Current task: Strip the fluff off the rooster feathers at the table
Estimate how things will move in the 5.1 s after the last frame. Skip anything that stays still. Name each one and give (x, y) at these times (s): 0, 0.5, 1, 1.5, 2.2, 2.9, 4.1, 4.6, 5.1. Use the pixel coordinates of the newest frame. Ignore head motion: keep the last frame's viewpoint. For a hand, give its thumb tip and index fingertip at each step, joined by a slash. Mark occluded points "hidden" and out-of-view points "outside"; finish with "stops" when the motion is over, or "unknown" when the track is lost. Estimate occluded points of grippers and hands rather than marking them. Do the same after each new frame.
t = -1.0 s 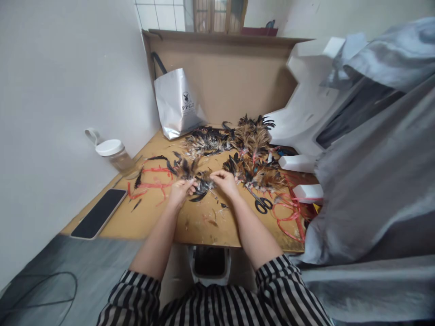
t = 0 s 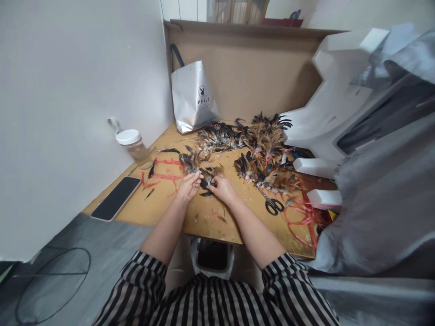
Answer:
bunch of brown and black rooster feathers: (192, 162) (195, 162) (196, 163) (204, 167) (211, 173) (208, 170) stops
left hand: (199, 175)/(201, 173) (200, 175)/(202, 173) (202, 175)/(203, 174) (208, 179)/(211, 180) (214, 183)/(216, 187) (212, 180)/(212, 184) stops
right hand: (209, 186)/(212, 184) (213, 184)/(213, 182) (218, 176)/(217, 179) (211, 176)/(212, 176) (215, 182)/(218, 182) (212, 182)/(214, 183) (214, 178)/(216, 179) stops

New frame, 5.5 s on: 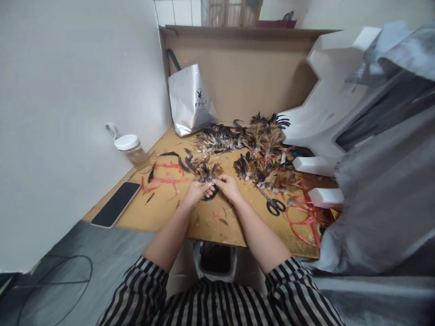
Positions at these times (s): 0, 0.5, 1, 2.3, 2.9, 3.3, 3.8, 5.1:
left hand: (213, 184)/(213, 189) (214, 185)/(214, 190) (216, 189)/(216, 195) (211, 189)/(213, 194) (215, 192)/(216, 198) (217, 194)/(216, 201) (215, 191)/(215, 194) unknown
right hand: (213, 180)/(215, 183) (212, 181)/(216, 184) (212, 186)/(215, 189) (208, 185)/(212, 187) (210, 187)/(211, 187) (210, 189)/(212, 191) (210, 186)/(212, 188) (206, 180)/(205, 180)

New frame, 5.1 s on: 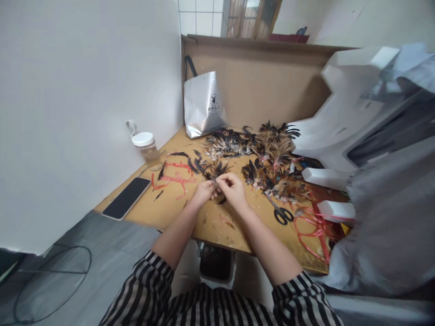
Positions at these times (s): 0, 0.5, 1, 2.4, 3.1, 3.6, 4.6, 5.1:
bunch of brown and black rooster feathers: hidden hidden (215, 167) (214, 172) (217, 173) (210, 169) (193, 164) (221, 175)
short red plastic string: hidden hidden (191, 170) (222, 185) (220, 191) (224, 187) (246, 178) (239, 183)

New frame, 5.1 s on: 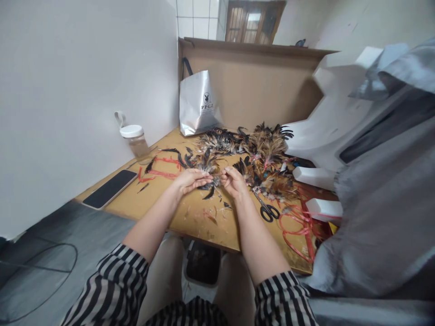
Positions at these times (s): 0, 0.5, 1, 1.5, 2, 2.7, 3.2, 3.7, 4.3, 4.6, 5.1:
bunch of brown and black rooster feathers: (205, 167) (205, 170) (209, 173) (230, 192) (196, 162) (204, 168) (201, 177) (200, 169) (204, 172) (204, 174) (205, 177)
short red plastic string: (222, 176) (219, 176) (215, 175) (217, 187) (201, 173) (201, 179) (203, 180) (204, 181) (205, 184) (202, 186) (204, 188)
left hand: (207, 174)/(209, 175) (208, 178)/(208, 180) (208, 180)/(206, 184) (221, 197)/(216, 202) (199, 170)/(199, 174) (201, 179)/(200, 182) (205, 191)/(200, 196) (202, 185)/(202, 185) (204, 186)/(205, 187) (199, 191)/(199, 194) (203, 190)/(204, 192)
right hand: (226, 169)/(227, 170) (224, 169)/(226, 169) (219, 169)/(219, 170) (213, 176)/(214, 179) (206, 178)/(207, 180) (206, 178)/(208, 180) (204, 183)/(205, 185) (206, 180)/(209, 180) (206, 181)/(209, 181) (204, 182)/(207, 183) (205, 187)/(205, 187)

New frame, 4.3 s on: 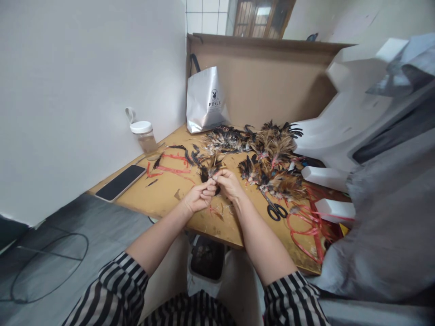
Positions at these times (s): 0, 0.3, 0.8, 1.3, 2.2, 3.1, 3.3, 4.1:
short red plastic string: (213, 180) (209, 183) (212, 184) (209, 187) (208, 188) stops
left hand: (212, 182)/(213, 184) (206, 187)/(206, 190) stops
right hand: (214, 177)/(217, 178) (212, 179)/(215, 180) (212, 183)/(213, 184) (210, 185)/(210, 187) (210, 187)/(208, 188) (212, 188)/(211, 186) (213, 188)/(211, 186) (214, 193)/(213, 194)

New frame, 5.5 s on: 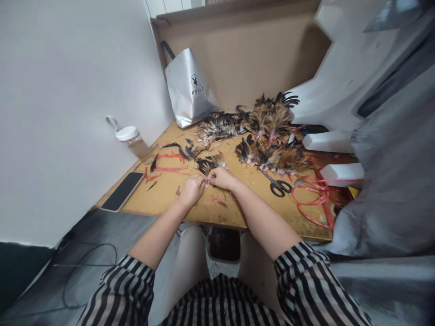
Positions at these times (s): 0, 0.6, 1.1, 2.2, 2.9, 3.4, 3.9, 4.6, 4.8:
bunch of brown and black rooster feathers: (211, 165) (210, 165) (210, 164) (209, 164) (203, 156) (207, 151) (206, 156) stops
short red plastic string: (207, 181) (206, 182) (205, 182) (205, 182) (209, 166) (214, 161) (211, 168) (211, 167) (210, 164)
left hand: (205, 182)/(209, 182) (205, 182)/(207, 182) (205, 181)/(206, 181) (202, 186)/(204, 188) (210, 169)/(212, 167) (214, 166)/(216, 164) (212, 174)/(212, 176) (210, 175)/(213, 177) (206, 164)/(212, 167)
right hand: (209, 181)/(209, 182) (210, 180)/(209, 181) (208, 181)/(207, 182) (210, 180)/(209, 180) (211, 163)/(210, 162) (216, 159)/(214, 159) (215, 164)/(213, 165) (217, 162)/(214, 162) (216, 161)/(212, 161)

